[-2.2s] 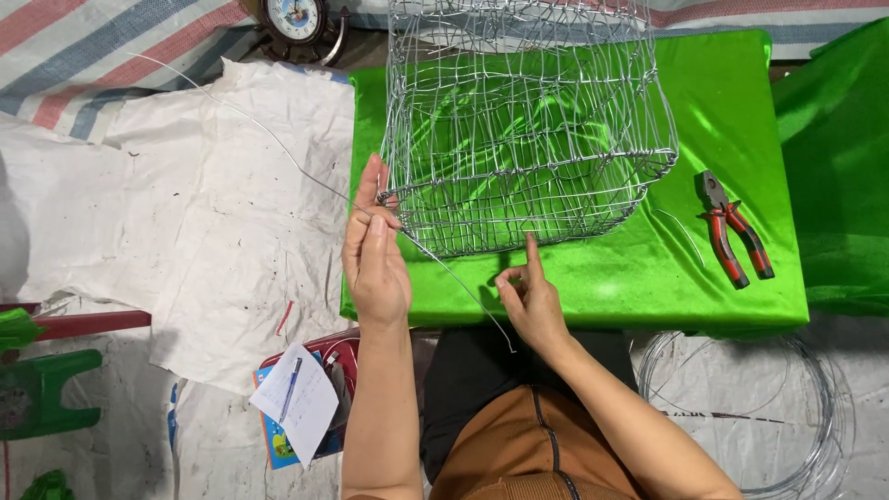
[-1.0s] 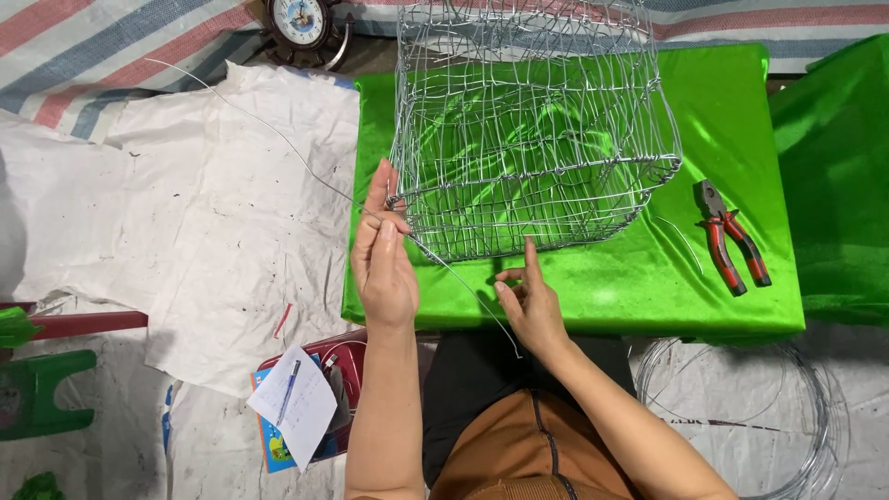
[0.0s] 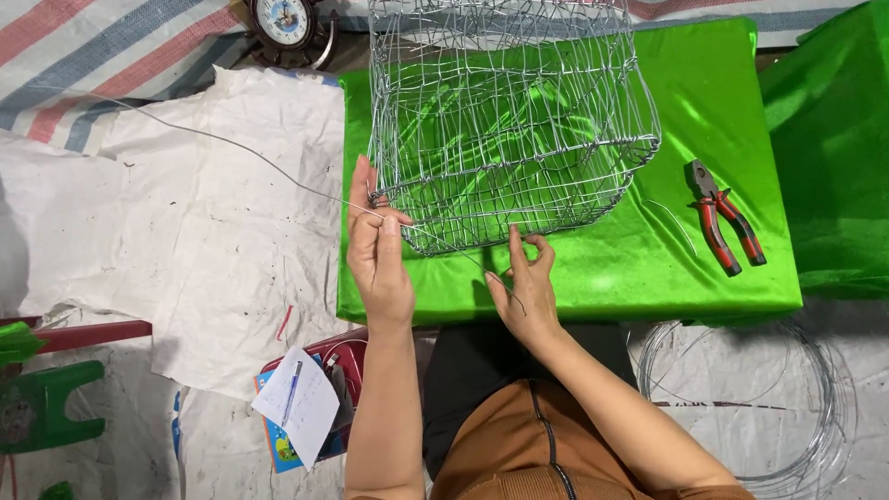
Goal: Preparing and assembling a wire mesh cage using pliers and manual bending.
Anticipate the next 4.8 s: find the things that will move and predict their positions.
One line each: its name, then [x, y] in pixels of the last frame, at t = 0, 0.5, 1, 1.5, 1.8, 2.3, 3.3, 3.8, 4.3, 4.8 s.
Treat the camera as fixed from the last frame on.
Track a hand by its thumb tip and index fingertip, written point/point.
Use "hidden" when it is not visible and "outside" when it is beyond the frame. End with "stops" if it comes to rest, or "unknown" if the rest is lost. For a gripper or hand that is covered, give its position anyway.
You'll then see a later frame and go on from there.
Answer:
wire mesh cage: [508, 118] [511, 118] [511, 117] [506, 118] [512, 122] [521, 115] [492, 95] [493, 100] stops
long thin metal wire: [297, 185] [300, 183] [300, 176] [294, 170] [296, 162] [310, 135] [309, 159] [318, 200] [322, 206] [327, 208]
left hand: [388, 220]/[409, 230] [390, 220]/[410, 229] [396, 217]/[416, 224] [392, 207]/[412, 212] [391, 198]/[414, 205] [393, 171]/[415, 183] [346, 176]/[364, 198] [354, 213]/[368, 224] [362, 222]/[378, 228] [364, 223]/[380, 232]
right hand: [490, 278]/[515, 229] [488, 280]/[517, 227] [487, 278]/[519, 226] [525, 260]/[536, 233] [542, 257]/[546, 251] [547, 241]/[536, 237] [524, 249]/[518, 240] [518, 288]/[534, 248] [482, 290]/[507, 239] [477, 287]/[498, 237]

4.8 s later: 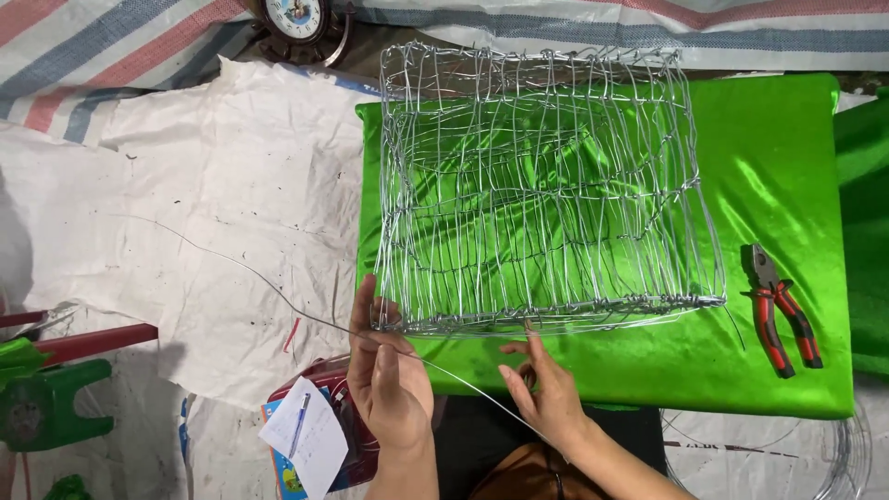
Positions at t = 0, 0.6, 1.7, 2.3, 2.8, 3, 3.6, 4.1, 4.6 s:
right hand: [502, 373]/[530, 331] [524, 335]/[523, 320] [544, 329]/[552, 323] [544, 327]/[551, 323] [537, 327]/[542, 321] [541, 325]/[546, 321] [533, 336]/[548, 326] [545, 325]/[543, 310] [536, 326]/[551, 310]

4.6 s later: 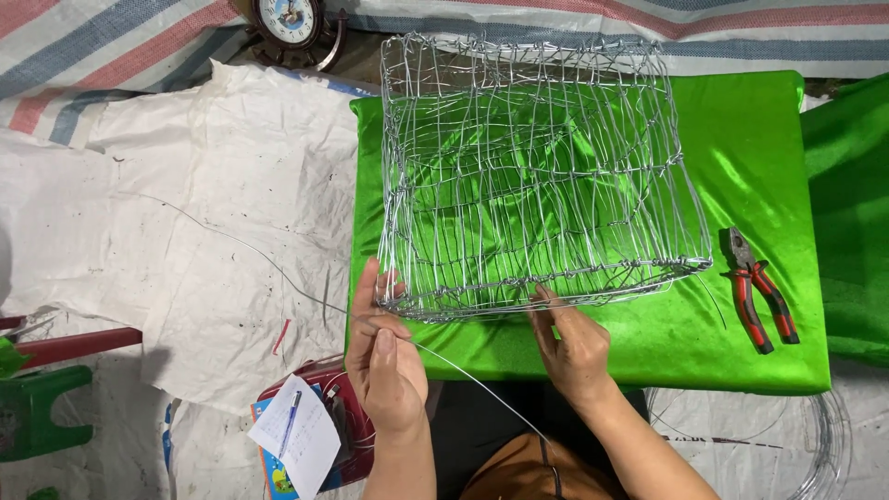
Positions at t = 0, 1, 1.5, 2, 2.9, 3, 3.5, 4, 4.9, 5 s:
wire mesh cage: [536, 175] [538, 179] [538, 179] [538, 179] [540, 175] [539, 169] [516, 161] [513, 171] [523, 201] [524, 200]
long thin metal wire: [344, 311] [298, 393] [339, 400] [431, 310] [553, 204] [566, 196] [559, 182] [467, 179] [498, 139] [505, 131]
left hand: [385, 333]/[406, 340] [361, 388]/[389, 391] [570, 376]/[583, 368] [589, 341]/[589, 323] [568, 232]/[573, 239] [563, 219]/[571, 222] [520, 127]/[549, 139] [525, 117]/[567, 124] [555, 148]/[567, 106] [556, 151]/[570, 114]
right hand: [529, 307]/[544, 288] [590, 344]/[598, 327] [618, 370]/[614, 345] [583, 358]/[575, 342] [567, 342]/[560, 327] [570, 339]/[562, 324] [577, 324]/[574, 307] [581, 330]/[582, 309] [575, 364]/[572, 341] [573, 361]/[569, 338]

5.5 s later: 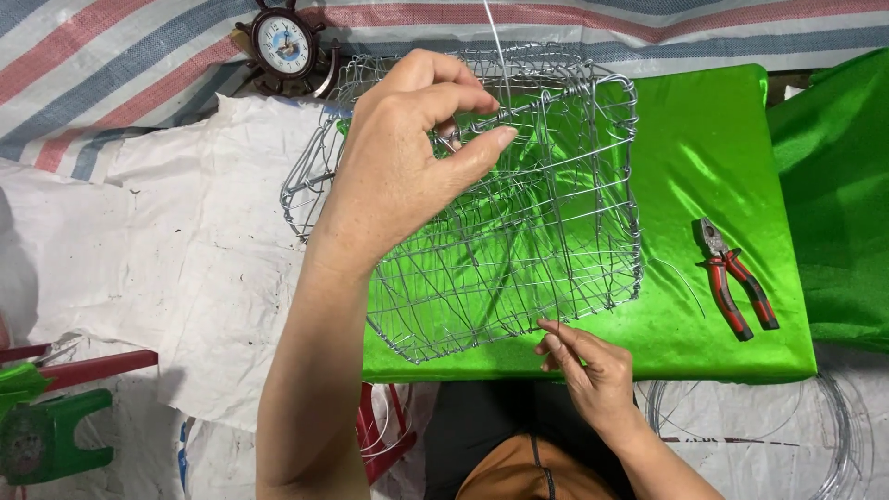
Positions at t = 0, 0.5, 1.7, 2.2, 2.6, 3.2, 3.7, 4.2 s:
long thin metal wire: [511, 132] [506, 135] [497, 141] [491, 140] [484, 142] stops
left hand: [506, 134]/[500, 109] [510, 124]/[510, 109] [502, 114]/[502, 102] [488, 89]/[491, 90] [477, 83]/[473, 89] [471, 87]/[465, 87] [488, 97]/[480, 111] [481, 97]/[479, 96]
right hand: [547, 345]/[542, 322] [552, 347]/[546, 324] [550, 349]/[546, 340] [551, 342]/[552, 332] [570, 351]/[549, 335] [560, 333]/[562, 339] [564, 327]/[566, 336] [566, 336]/[559, 333]

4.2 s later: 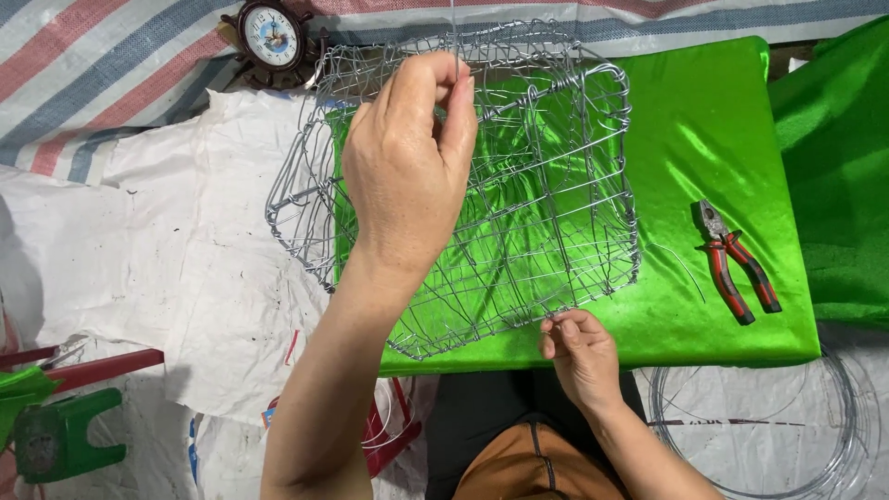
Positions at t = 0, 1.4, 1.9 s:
left hand: [460, 83]/[458, 82] [469, 91]/[463, 87] [479, 105]/[475, 100]
right hand: [564, 325]/[557, 323] [553, 315]/[554, 318] [553, 309]/[554, 315]

